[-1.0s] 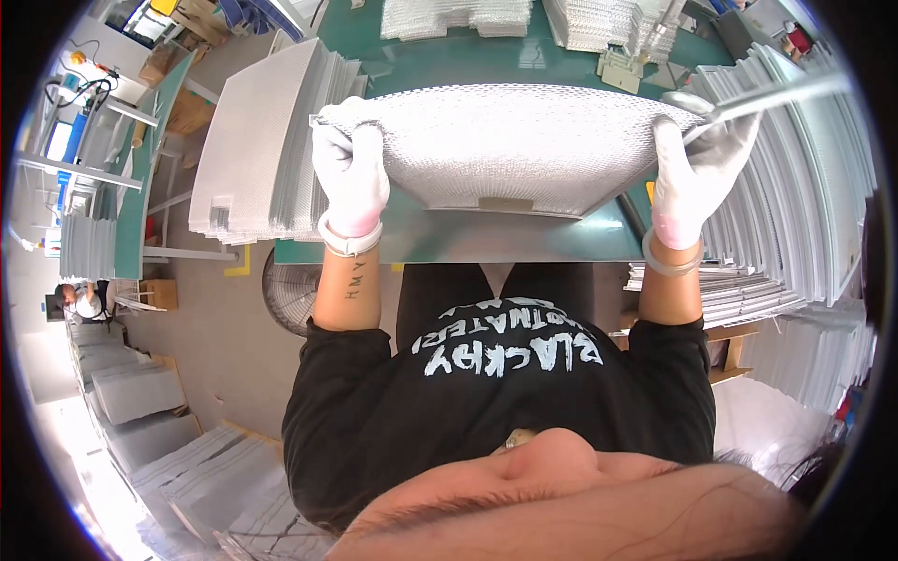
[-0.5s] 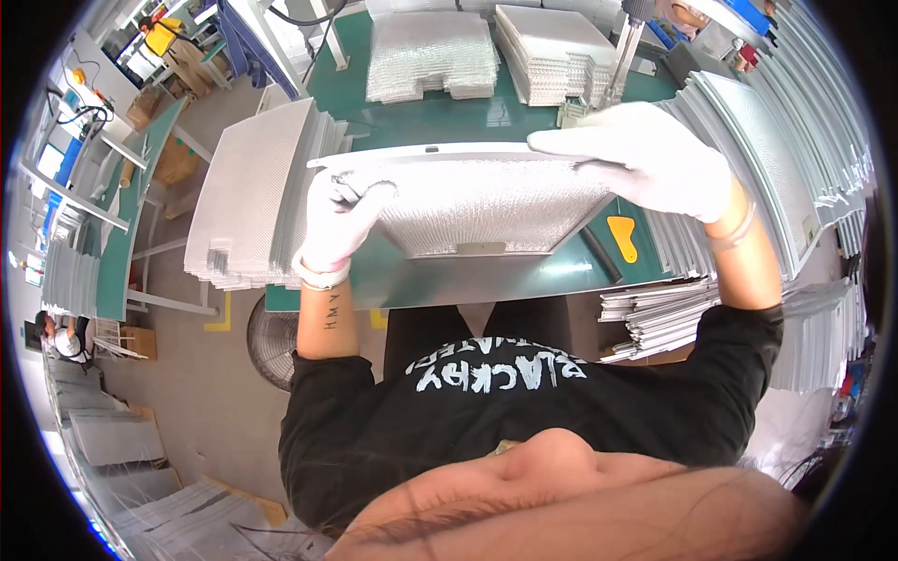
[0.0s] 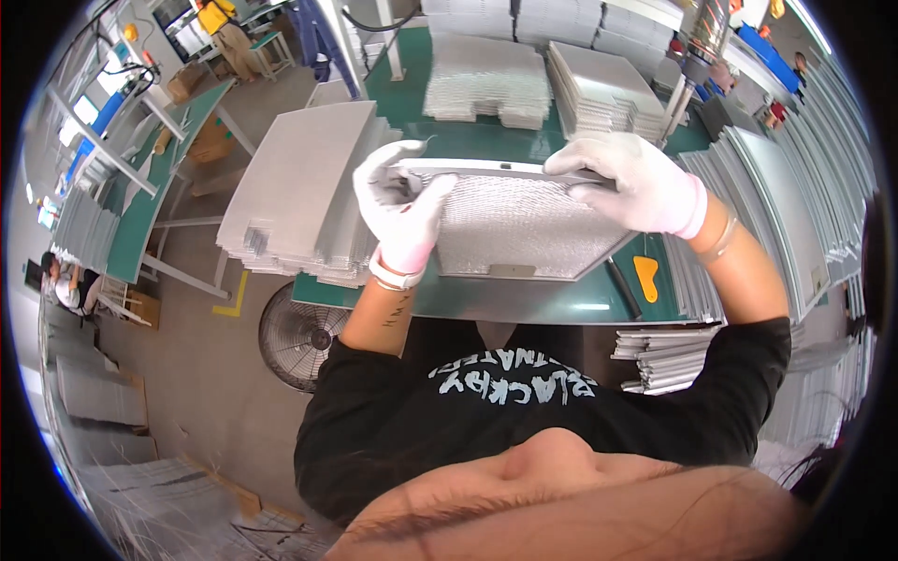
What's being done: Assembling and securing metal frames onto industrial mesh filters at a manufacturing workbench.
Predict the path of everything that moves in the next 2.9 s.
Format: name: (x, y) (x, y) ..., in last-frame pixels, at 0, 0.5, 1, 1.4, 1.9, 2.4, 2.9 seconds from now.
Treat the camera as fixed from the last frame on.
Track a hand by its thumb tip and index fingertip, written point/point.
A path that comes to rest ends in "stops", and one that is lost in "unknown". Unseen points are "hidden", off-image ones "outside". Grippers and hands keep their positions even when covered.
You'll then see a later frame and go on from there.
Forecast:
metal-framed mesh filter: (516, 222) (504, 217) (522, 219) (517, 235) (535, 218) (531, 201) (528, 194)
yellow plastic scraper: (647, 275) (647, 275) (647, 275) (647, 275) (648, 274) (549, 297) (495, 274)
left hand: (453, 180)/(398, 148) (421, 163)/(406, 137) (428, 171)/(414, 152) (438, 178)/(416, 156) (431, 182)/(410, 157) (441, 153)/(422, 128) (453, 150)/(438, 123)
right hand: (587, 189)/(547, 164) (580, 183)/(529, 156) (542, 177)/(525, 154) (489, 186)/(493, 168) (655, 308)/(654, 286) (573, 307)/(571, 293) (508, 282)/(512, 275)

